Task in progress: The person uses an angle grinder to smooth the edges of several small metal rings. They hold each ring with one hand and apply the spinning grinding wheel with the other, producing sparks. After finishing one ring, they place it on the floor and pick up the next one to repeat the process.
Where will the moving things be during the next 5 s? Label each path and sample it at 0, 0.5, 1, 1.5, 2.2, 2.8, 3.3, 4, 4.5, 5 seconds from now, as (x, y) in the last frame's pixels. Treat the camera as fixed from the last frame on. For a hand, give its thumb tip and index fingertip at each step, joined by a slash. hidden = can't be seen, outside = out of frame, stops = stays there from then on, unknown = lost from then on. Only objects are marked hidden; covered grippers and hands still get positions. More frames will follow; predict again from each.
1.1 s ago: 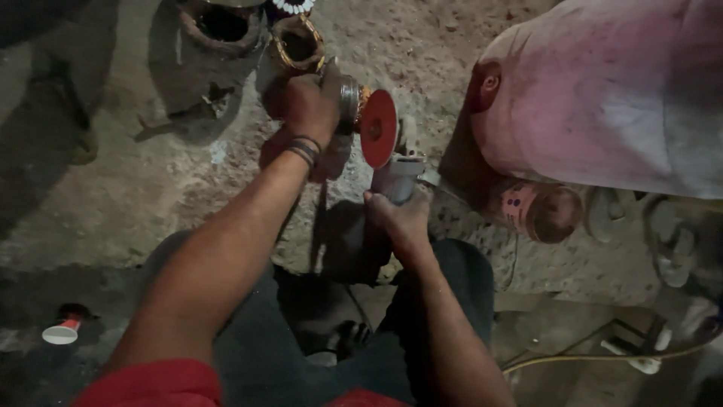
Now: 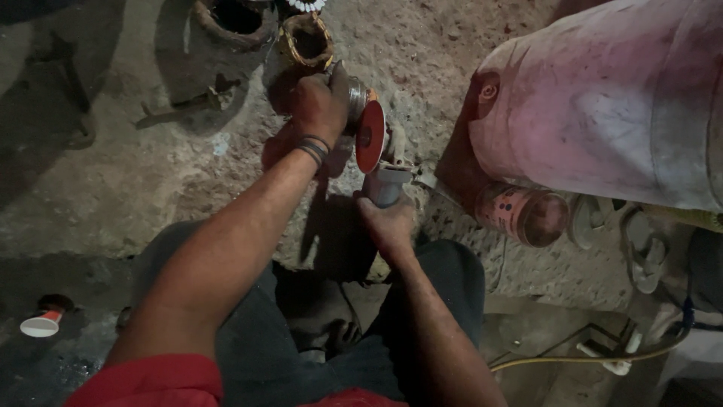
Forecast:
angle grinder with red disc: (384, 187) (383, 185) (384, 185) (386, 182) (383, 183) (424, 169) (423, 166) (406, 169) (409, 191) (397, 200)
left hand: (343, 64)/(337, 91) (343, 65)/(338, 92) (343, 66)/(336, 94) (349, 71)/(344, 99) (340, 61)/(334, 87) (342, 61)/(329, 71) (369, 248)/(378, 193) (366, 260)/(350, 202) (342, 246)/(329, 216) (183, 191)/(174, 159)
right hand: (362, 200)/(373, 191) (362, 198)/(372, 187) (363, 199)/(374, 188) (364, 190)/(374, 186) (361, 194)/(369, 192) (402, 176)/(400, 175) (405, 168)/(401, 167) (395, 164)/(384, 161) (392, 190)/(382, 192) (387, 202)/(372, 201)

